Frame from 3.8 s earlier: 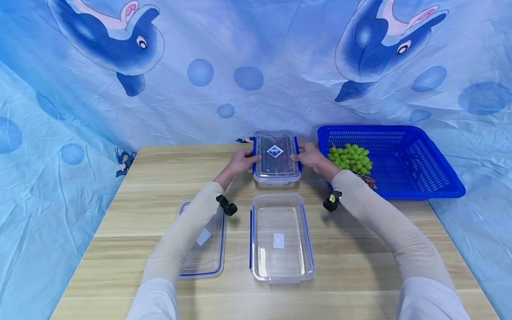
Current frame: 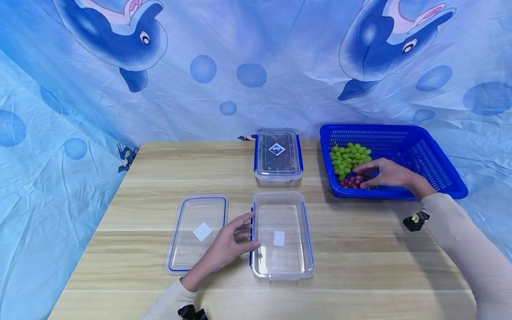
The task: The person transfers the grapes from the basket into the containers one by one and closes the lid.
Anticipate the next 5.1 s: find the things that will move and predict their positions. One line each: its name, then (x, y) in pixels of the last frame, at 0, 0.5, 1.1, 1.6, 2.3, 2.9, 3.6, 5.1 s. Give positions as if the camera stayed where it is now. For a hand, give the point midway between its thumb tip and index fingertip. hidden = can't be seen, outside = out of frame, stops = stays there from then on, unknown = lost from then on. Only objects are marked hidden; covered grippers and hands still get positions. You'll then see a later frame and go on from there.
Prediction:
bunch of red grapes: (354, 181) (354, 181) (355, 183) (357, 179) (361, 153) (317, 187) (280, 212) (280, 214)
right hand: (354, 180) (353, 184) (355, 186) (364, 176) (371, 149) (321, 182) (279, 208) (282, 201)

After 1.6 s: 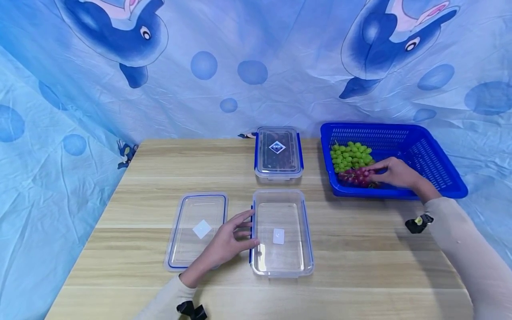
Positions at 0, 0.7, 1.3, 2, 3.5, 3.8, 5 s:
bunch of red grapes: (358, 178) (363, 151) (319, 185) (281, 211) stops
right hand: (364, 175) (372, 148) (322, 181) (280, 206) (282, 200) (299, 179) (363, 147)

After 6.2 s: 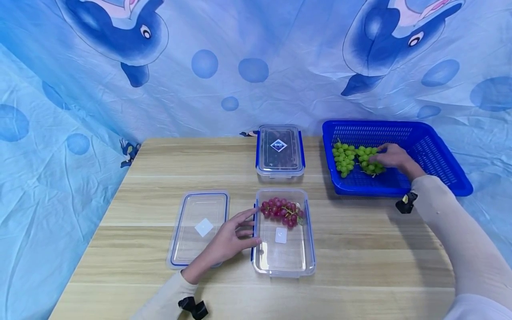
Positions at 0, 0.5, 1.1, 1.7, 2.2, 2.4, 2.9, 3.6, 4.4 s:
bunch of green grapes: (370, 160) (373, 161) (377, 153) (357, 155) (316, 188) (299, 205) (281, 220) (272, 236) (274, 237)
right hand: (371, 154) (374, 156) (380, 147) (364, 150) (321, 184) (304, 201) (285, 217) (276, 238) (282, 220)

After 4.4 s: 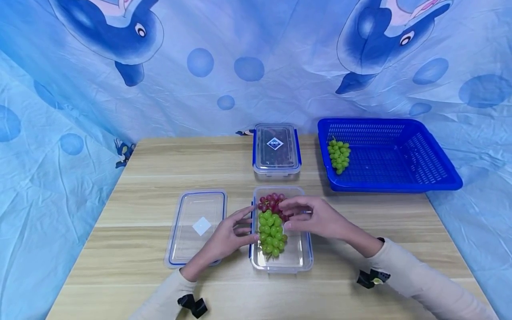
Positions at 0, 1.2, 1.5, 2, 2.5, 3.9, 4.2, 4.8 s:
bunch of green grapes: (339, 156) (339, 156) (339, 156) (339, 156) (339, 155) (340, 157) (340, 155) (350, 145)
right hand: (279, 217) (342, 137) (345, 135) (343, 145) (341, 147) (339, 152) (340, 149) (351, 139)

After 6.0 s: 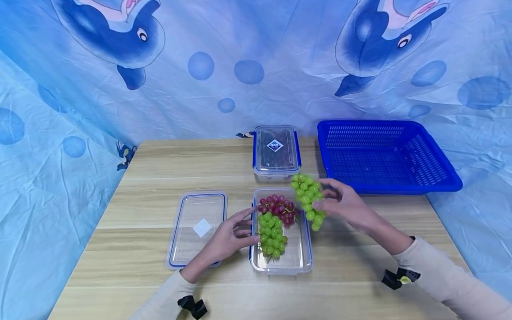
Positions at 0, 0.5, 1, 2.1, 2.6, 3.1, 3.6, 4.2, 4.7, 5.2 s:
bunch of green grapes: (309, 200) (295, 224) (294, 231) stops
left hand: (252, 225) (252, 224) (252, 225) (253, 224) (249, 221) (213, 205) (179, 205) (173, 215) (170, 217) (168, 212)
right hand: (311, 194) (297, 217) (295, 222) (290, 222) (289, 216) (265, 204) (232, 208) (216, 218) (216, 224) (220, 215)

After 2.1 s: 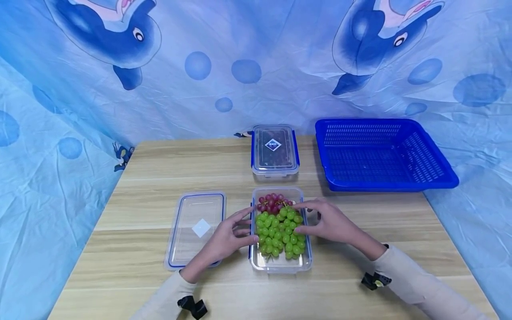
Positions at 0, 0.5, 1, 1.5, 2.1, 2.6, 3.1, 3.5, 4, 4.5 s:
clear lid with blue seal: (197, 229) (197, 229) (197, 229) (197, 229) (197, 229) (197, 229) (198, 220) (209, 205) (244, 182) (274, 161)
left hand: (251, 224) (248, 221) (212, 205) (177, 205) (172, 216) (169, 217) (166, 213) (176, 203) (211, 181) (242, 163)
right hand: (289, 221) (288, 215) (264, 203) (231, 208) (215, 218) (215, 224) (219, 215) (230, 199) (266, 177) (297, 160)

